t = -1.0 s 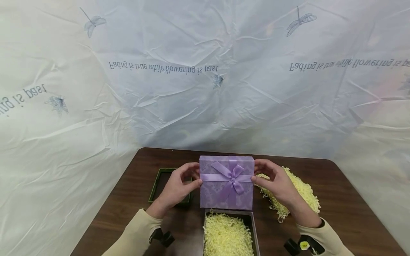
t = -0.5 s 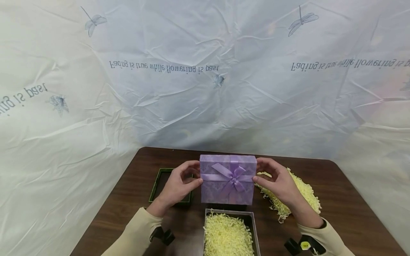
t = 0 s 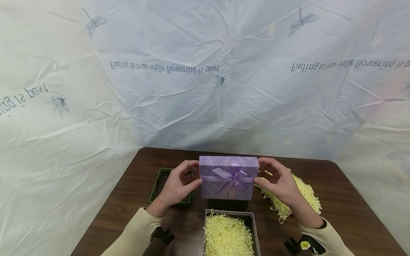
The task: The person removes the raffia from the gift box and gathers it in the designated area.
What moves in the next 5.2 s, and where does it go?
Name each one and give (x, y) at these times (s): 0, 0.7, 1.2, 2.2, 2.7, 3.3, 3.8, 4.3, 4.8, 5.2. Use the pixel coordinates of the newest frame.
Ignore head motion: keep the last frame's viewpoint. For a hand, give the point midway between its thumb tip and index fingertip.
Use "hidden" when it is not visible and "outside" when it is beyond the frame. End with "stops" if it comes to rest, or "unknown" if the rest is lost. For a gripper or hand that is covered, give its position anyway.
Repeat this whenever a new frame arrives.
left hand: (202, 174) (202, 175) (202, 177) (201, 182) (201, 183) (201, 186) (201, 187) (200, 188) (196, 186) (196, 186)
right hand: (258, 173) (259, 175) (260, 177) (262, 185) (262, 188) (264, 192) (263, 194) (261, 195) (260, 195) (264, 182)

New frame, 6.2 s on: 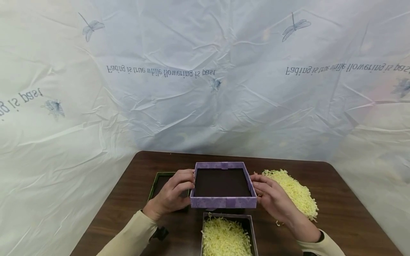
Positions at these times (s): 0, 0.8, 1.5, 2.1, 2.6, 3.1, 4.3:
left hand: (196, 191) (199, 194) (198, 194) (199, 195) (197, 185) (198, 181) (200, 181)

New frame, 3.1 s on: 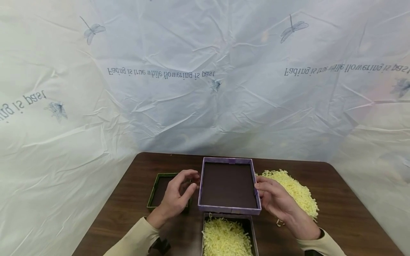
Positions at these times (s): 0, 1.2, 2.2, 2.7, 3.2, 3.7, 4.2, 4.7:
purple gift box lid with bow: (229, 186) (229, 186) (216, 189) (210, 192) (204, 195) (195, 201) (190, 205) (185, 210)
left hand: (198, 181) (200, 182) (192, 185) (187, 187) (181, 189) (173, 195) (167, 197) (162, 203)
right hand: (255, 186) (254, 184) (241, 189) (234, 194) (228, 198) (220, 201) (216, 206) (210, 212)

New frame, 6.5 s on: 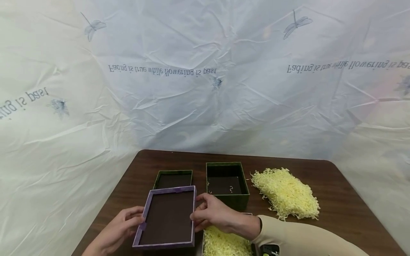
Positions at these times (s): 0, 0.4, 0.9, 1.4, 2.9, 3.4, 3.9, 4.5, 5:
purple gift box lid with bow: (168, 217) (160, 221) (156, 227) (152, 230) (148, 228) (149, 229) (148, 225) (152, 227) (151, 232)
left hand: (146, 217) (141, 220) (135, 226) unknown
right hand: (194, 210) (188, 214) (182, 221) (177, 228) (173, 231) (175, 235) (175, 235) (170, 239) (170, 236)

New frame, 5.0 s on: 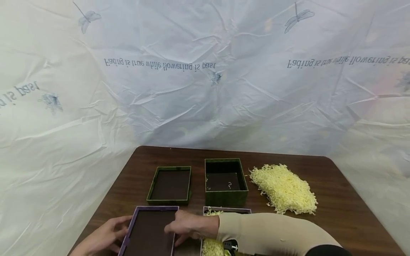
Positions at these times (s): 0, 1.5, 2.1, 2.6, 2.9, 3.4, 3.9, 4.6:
left hand: (129, 228) (144, 216) (164, 215) (177, 217) (183, 221) (191, 225) (201, 230) (204, 231)
right hand: (169, 234) (188, 223) (206, 223) (211, 233) (214, 240) (215, 246) (216, 249) (213, 245)

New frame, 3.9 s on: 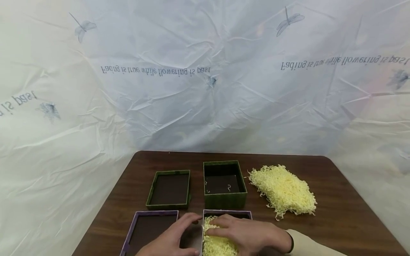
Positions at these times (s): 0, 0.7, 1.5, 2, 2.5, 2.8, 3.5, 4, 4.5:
bunch of yellow raffia: (218, 245) (218, 245) (218, 245) (211, 251) (213, 250) (212, 249) (211, 243) stops
right hand: (216, 252) (213, 248) (211, 250) (210, 251) (209, 253) (209, 253) (209, 251) (213, 246) (221, 239)

